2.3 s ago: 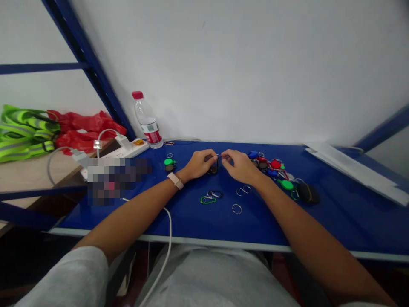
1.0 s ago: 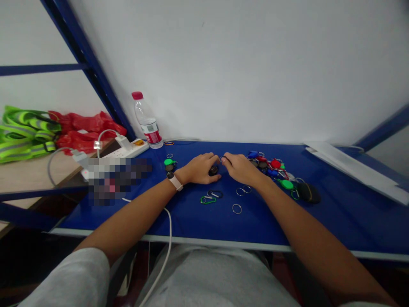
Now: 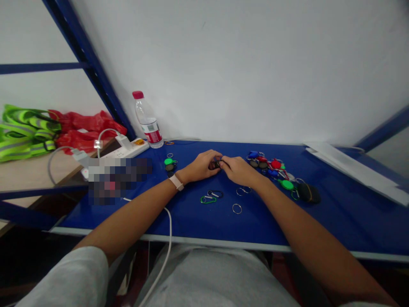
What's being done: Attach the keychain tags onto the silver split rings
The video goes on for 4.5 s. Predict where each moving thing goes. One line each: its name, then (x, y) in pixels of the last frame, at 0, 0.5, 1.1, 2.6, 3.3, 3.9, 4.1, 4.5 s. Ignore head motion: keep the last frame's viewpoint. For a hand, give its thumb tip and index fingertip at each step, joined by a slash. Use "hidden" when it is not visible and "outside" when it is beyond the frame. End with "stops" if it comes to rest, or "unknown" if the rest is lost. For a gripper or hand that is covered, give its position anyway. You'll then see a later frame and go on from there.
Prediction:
black round keychain tag: (214, 164) (214, 164) (214, 164) (209, 155) (209, 157) stops
left hand: (219, 169)/(223, 158) (219, 169)/(222, 162) (220, 171)/(223, 163) (213, 159)/(217, 150) (213, 161)/(217, 153) (219, 168)/(222, 160) (219, 167)/(220, 157) (217, 165)/(219, 157)
right hand: (221, 163)/(220, 165) (221, 164)/(219, 166) (221, 165)/(219, 165) (222, 167)/(228, 168) (224, 166)/(227, 167) (220, 168)/(222, 164) (221, 167)/(223, 165) (221, 166)/(224, 167)

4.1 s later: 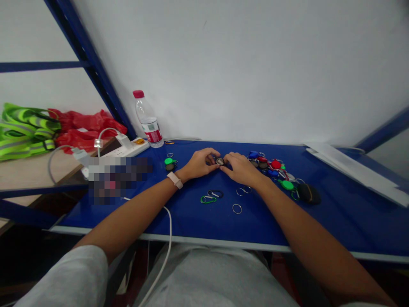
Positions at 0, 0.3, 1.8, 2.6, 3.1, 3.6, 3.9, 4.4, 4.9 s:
silver split ring: (240, 192) (240, 192) (240, 192) (238, 188) (231, 178) (226, 172) (225, 168) stops
right hand: (221, 167)/(224, 165) (221, 166)/(224, 167) (223, 163)/(224, 166) (238, 189)/(240, 189) (233, 178)/(232, 179) (227, 172)/(228, 173) (226, 169)/(227, 170) (227, 167)/(226, 169) (225, 168)/(224, 168)

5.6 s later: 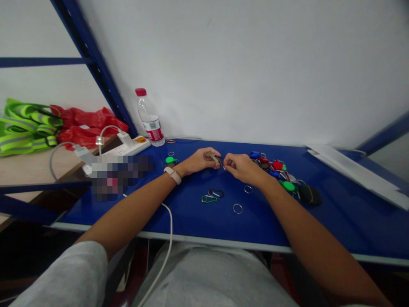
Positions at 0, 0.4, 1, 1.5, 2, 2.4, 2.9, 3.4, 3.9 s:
left hand: (221, 166)/(221, 157) (221, 166)/(220, 157) (222, 169)/(220, 160) (222, 169)/(219, 160) (222, 170)/(221, 163) (224, 166)/(224, 165) (224, 155)/(213, 166) (221, 148)/(211, 160) (221, 153)/(219, 159)
right hand: (226, 167)/(225, 167) (225, 167)/(225, 167) (223, 166)/(220, 167) (221, 167)/(219, 167) (223, 165)/(222, 164) (226, 159)/(226, 159) (225, 159)/(224, 162) (222, 160)/(221, 161) (220, 157)/(222, 164)

